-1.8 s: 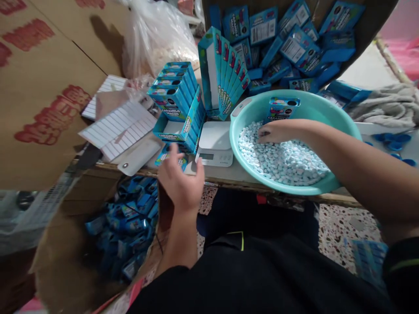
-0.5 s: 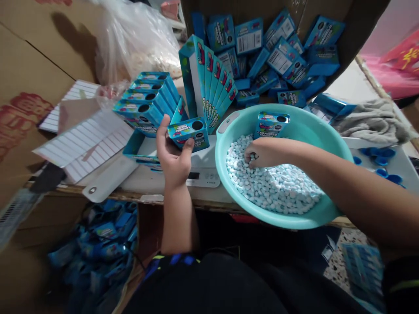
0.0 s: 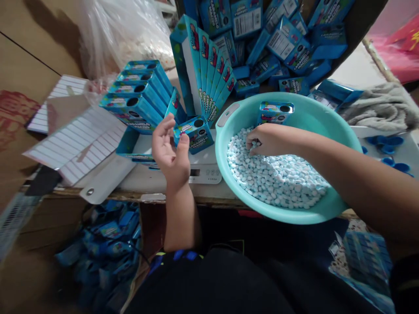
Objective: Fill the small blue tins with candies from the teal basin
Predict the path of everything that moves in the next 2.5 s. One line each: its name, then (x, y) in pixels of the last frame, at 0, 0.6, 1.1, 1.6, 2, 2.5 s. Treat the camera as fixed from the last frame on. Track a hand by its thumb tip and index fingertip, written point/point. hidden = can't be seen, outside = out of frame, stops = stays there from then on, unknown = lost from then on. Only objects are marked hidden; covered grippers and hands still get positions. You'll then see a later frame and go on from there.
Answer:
left hand: (189, 137)/(176, 122) (159, 143)/(130, 130) (106, 168)/(91, 168) (117, 162)/(113, 167) (113, 160)/(114, 169) (144, 177)/(148, 183)
right hand: (250, 155)/(249, 152) (248, 150)/(246, 148) (248, 147)/(244, 148) (242, 131)/(241, 128) (208, 120)/(203, 122) (203, 122)/(198, 123)

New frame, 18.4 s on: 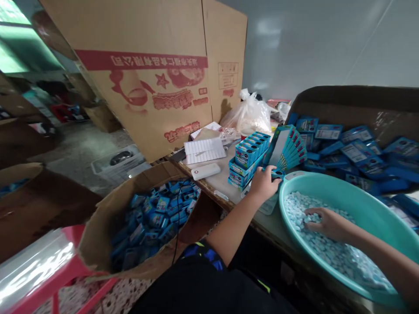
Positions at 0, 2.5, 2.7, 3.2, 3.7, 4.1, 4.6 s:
small blue candy tin: (276, 176) (312, 199) (316, 194) stops
handful of white and blue candies: hidden hidden (335, 183) (339, 183) (339, 184) (341, 184) (342, 179)
left hand: (282, 181)/(276, 169) (320, 196)/(326, 197) (323, 189)/(330, 190) (326, 189)/(329, 191) (327, 192)/(324, 188) (324, 193)/(321, 188) (328, 192)/(327, 191)

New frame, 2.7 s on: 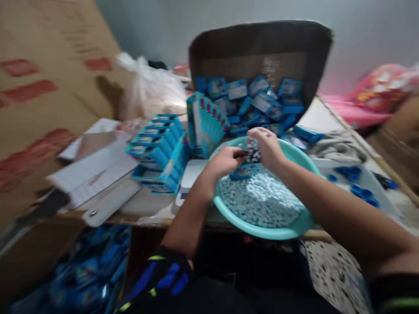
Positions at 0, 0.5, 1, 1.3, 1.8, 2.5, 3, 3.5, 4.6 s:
small blue candy tin: (244, 168) (246, 167) (246, 167) (245, 168) (245, 167) (243, 162) (237, 150) stops
left hand: (247, 160)/(253, 158) (250, 159)/(253, 158) (250, 161)/(248, 158) (250, 163)/(246, 158) (251, 162)/(251, 159) (244, 165)/(242, 145) (246, 156)/(242, 140) (247, 155)/(241, 139) (247, 152)/(240, 137)
right hand: (249, 132)/(251, 135) (249, 128)/(251, 136) (253, 125)/(252, 137) (249, 127)/(249, 141) (247, 125)/(250, 143) (236, 164)/(241, 155) (236, 145)/(239, 145) (239, 142)/(241, 146) (244, 141)/(242, 146)

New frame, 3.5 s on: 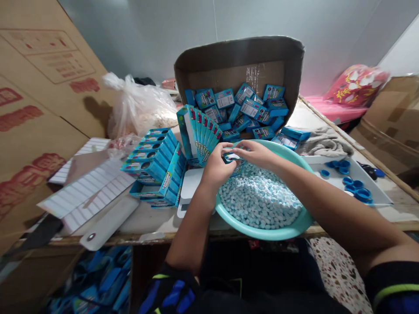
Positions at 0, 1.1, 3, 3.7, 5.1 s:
small blue candy tin: (230, 158) (230, 155) (187, 177) (187, 177) hidden
left hand: (240, 161)/(234, 147) (240, 159)/(232, 146) (286, 222)/(290, 222) (284, 226)/(274, 225) (213, 175)/(211, 168)
right hand: (232, 150)/(235, 153) (236, 148)/(236, 153) (241, 194)/(240, 186) (237, 175)/(234, 179) (235, 190)/(235, 187)

